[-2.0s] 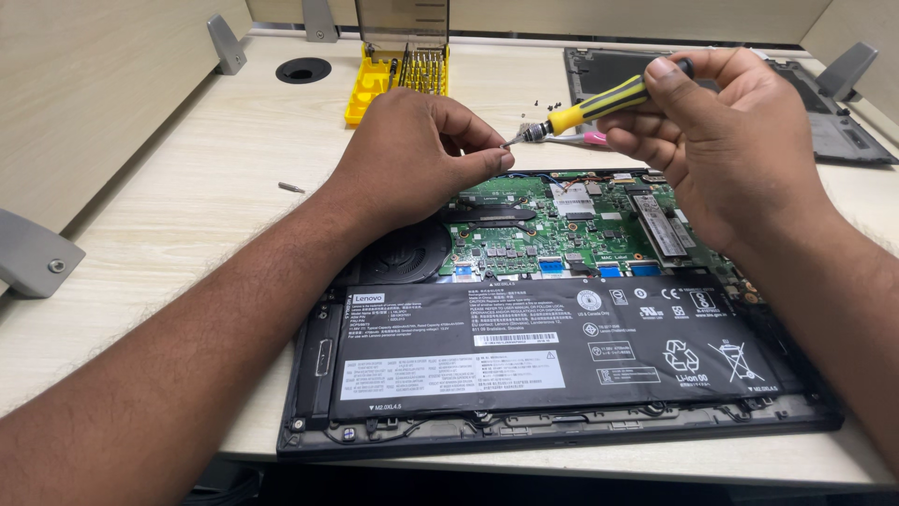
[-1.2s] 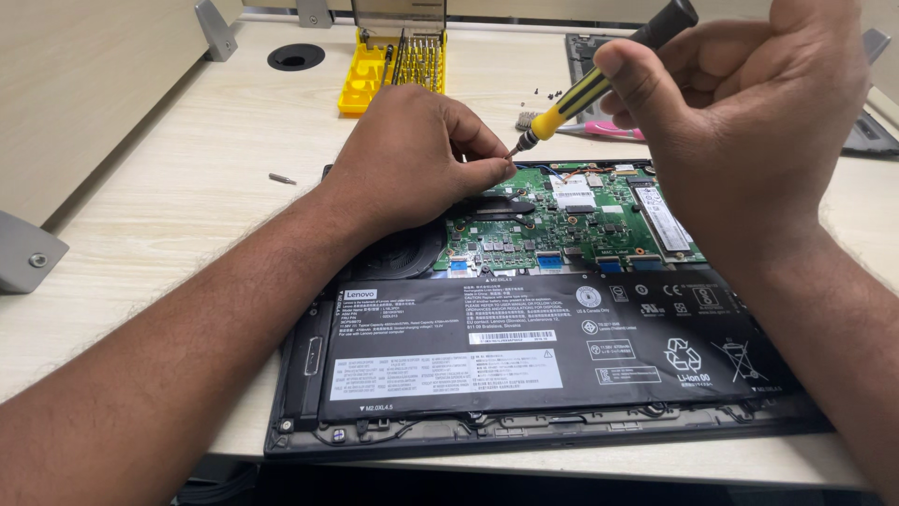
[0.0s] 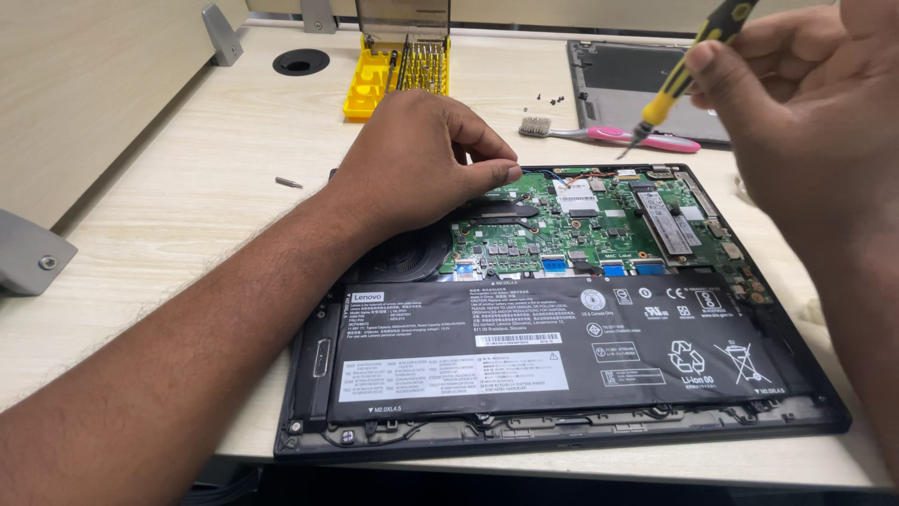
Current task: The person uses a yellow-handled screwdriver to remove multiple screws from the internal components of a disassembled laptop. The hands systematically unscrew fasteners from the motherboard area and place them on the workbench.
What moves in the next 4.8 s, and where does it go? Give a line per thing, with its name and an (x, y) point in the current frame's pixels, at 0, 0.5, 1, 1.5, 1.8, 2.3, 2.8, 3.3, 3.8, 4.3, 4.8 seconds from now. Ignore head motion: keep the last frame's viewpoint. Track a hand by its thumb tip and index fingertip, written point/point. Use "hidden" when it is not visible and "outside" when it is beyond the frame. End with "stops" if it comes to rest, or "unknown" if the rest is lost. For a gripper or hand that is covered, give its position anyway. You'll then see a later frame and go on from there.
yellow and black screwdriver: (683, 74) (732, 77) (719, 76) (712, 82) (712, 82) (710, 81) (714, 80) (727, 84) (739, 84) (758, 89) (744, 94)
tiny dark screw: (620, 156) (687, 165) (678, 166) (670, 169) (668, 169) (668, 170) (669, 168) (671, 168) (674, 166) (703, 173) (704, 177)
right hand: (712, 74)/(743, 52) (748, 68)/(779, 31) (730, 76)/(757, 36) (714, 76)/(745, 15) (711, 78)/(745, 17) (713, 76)/(751, 15) (719, 70)/(755, 12) (744, 62)/(781, 26) (750, 73)/(813, 27) (800, 27)/(818, 45) (784, 34)/(795, 50)

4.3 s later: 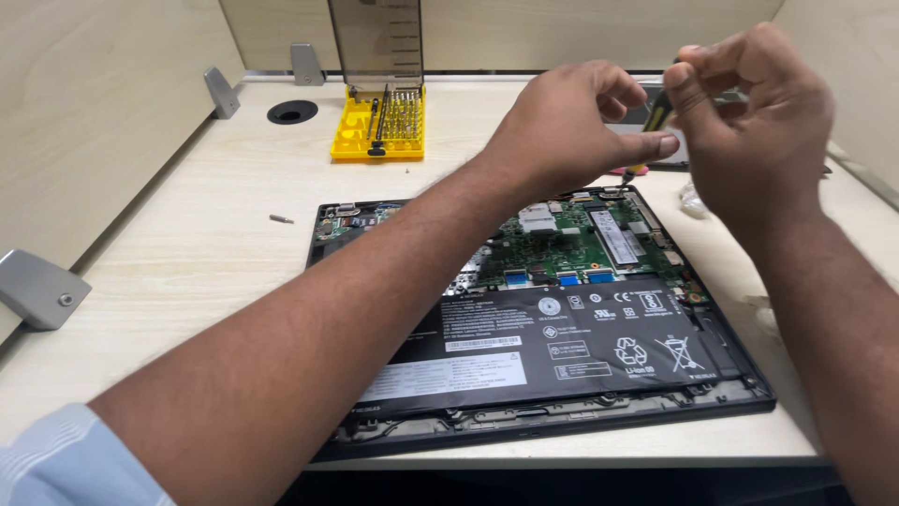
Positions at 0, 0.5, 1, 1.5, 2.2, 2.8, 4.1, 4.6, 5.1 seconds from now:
left hand: (665, 150)/(630, 104) (670, 148)/(655, 111) (672, 162)/(640, 132) (666, 155)/(644, 139) (680, 141)/(660, 96) (666, 137)/(637, 121) (664, 133)/(644, 128) (673, 133)/(647, 121) (673, 131)/(646, 113)
right hand: (677, 67)/(696, 79) (664, 73)/(677, 85) (683, 69)/(694, 78) (676, 64)/(693, 80) (674, 61)/(690, 82) stops

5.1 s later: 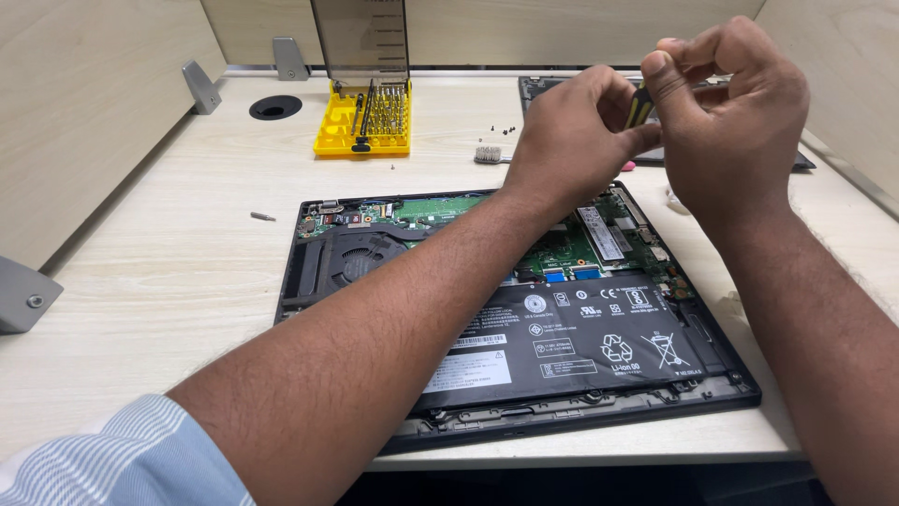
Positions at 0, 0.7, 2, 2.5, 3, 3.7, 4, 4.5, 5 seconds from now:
left hand: (665, 128)/(638, 110) (656, 125)/(632, 117) (658, 139)/(635, 129) (663, 142)/(623, 128) (664, 139)/(630, 119) (672, 132)/(633, 110) (662, 131)/(636, 122) (670, 132)/(620, 121) (653, 135)/(638, 137)
right hand: (662, 65)/(678, 79) (660, 62)/(682, 78) (669, 62)/(687, 82) (662, 64)/(680, 84) (669, 61)/(686, 86) (678, 61)/(696, 82) (672, 66)/(687, 87) (678, 66)/(696, 82) (671, 66)/(685, 91)

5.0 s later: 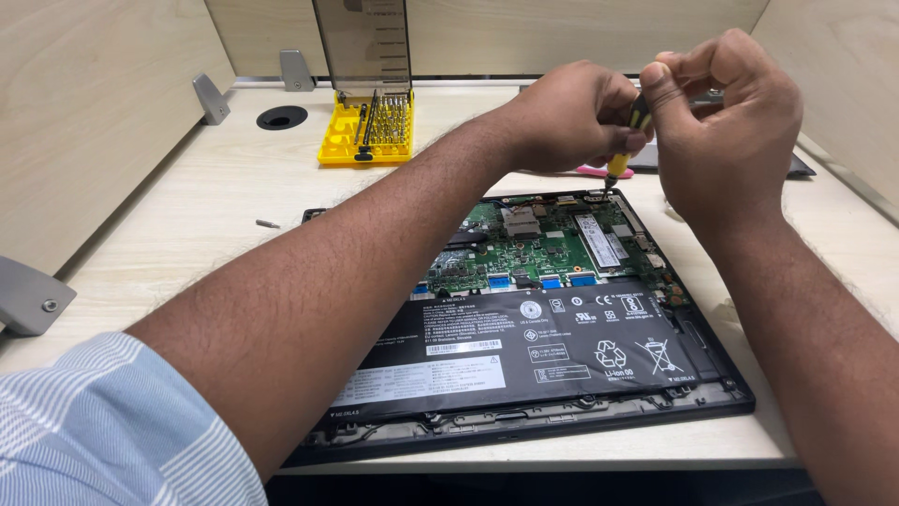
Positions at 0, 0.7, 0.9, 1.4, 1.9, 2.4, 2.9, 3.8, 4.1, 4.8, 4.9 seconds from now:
yellow and black screwdriver: (636, 121) (628, 127) (624, 127) (618, 113) (616, 105) (622, 105) (626, 106) (603, 101) (582, 104) stops
tiny dark screw: (391, 173) (391, 173) (391, 173) (391, 173) (391, 173) (391, 173) (415, 162) (479, 134) (492, 136) stops
left hand: (645, 139)/(631, 141) (650, 139)/(613, 138) (632, 143)/(611, 147) (370, 116)/(364, 125) (379, 147)/(371, 142) (381, 169)/(372, 155) (384, 173)/(374, 163) (469, 140)/(470, 157) (476, 135)/(484, 163) (479, 139)/(494, 165) (477, 138)/(492, 164)
right hand: (660, 71)/(674, 95) (643, 83)/(668, 92) (636, 83)/(665, 86) (611, 111)/(646, 48) (632, 96)/(659, 60) (629, 88)/(652, 85) (639, 98)/(668, 77) (634, 82)/(655, 66) (616, 84)/(616, 73) (620, 85)/(627, 79) (621, 86)/(628, 80)

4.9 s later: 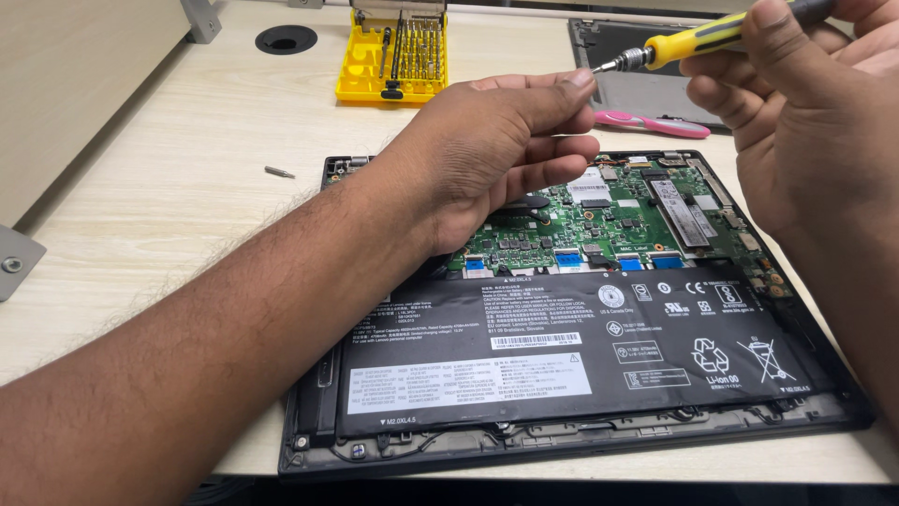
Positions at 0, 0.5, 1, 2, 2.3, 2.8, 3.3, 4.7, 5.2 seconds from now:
yellow and black screwdriver: (711, 37) (716, 36) (713, 36) (742, 29) (755, 55) (744, 70) (736, 70) (760, 78) (759, 70)
tiny dark screw: (591, 72) (588, 75) (594, 90) (630, 103) (672, 133) (682, 152) (675, 154) (715, 167) (694, 165)
left hand: (581, 78)/(588, 115) (577, 74)/(578, 119) (584, 99)/(577, 126) (577, 91)/(584, 123) (616, 206)/(591, 196) (612, 258)/(596, 234) (608, 259)/(594, 231) (773, 86)/(737, 69) (603, 108)/(590, 99)
right hand: (775, 20)/(778, 14) (781, 21)/(769, 18) (779, 29)/(747, 50) (822, 13)/(778, 35) (816, 33)/(791, 39) (787, 73)/(791, 58) (774, 73)/(784, 55) (831, 10)/outside (765, 61)/outside

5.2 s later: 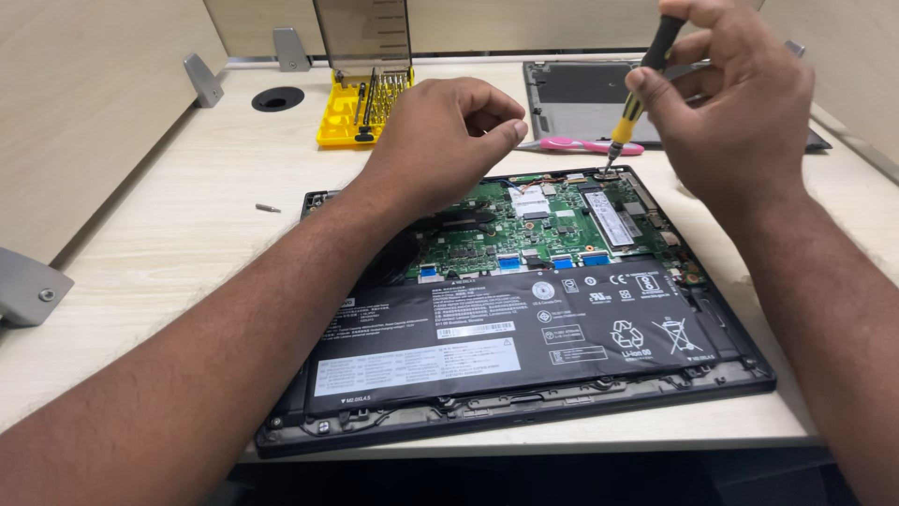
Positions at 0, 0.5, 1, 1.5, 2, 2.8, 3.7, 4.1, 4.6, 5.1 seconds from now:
yellow and black screwdriver: (639, 89) (617, 97) (639, 106) (789, 145) (765, 138) (740, 138) (732, 138) (718, 141) (708, 139) (690, 130)
tiny dark screw: (605, 170) (568, 174) (597, 186) (722, 233) (686, 204) (676, 204) (667, 209) (657, 211) (650, 212) (634, 211)
left hand: (518, 129)/(512, 122) (493, 180)/(490, 171) (488, 185)/(481, 173) (497, 200)/(493, 192) (493, 201)/(490, 191) (493, 201)/(487, 192) (495, 202)/(487, 193) (493, 201)/(488, 192) (495, 202)/(488, 193) (599, 138)/(588, 136)
right hand: (643, 81)/(670, 22) (645, 58)/(642, 41) (672, 63)/(655, 70) (775, 123)/(770, 119) (770, 120)/(764, 122) (769, 113)/(759, 131) (760, 113)/(753, 127) (743, 117)/(743, 120) (729, 115)/(732, 120) (717, 102)/(726, 68)

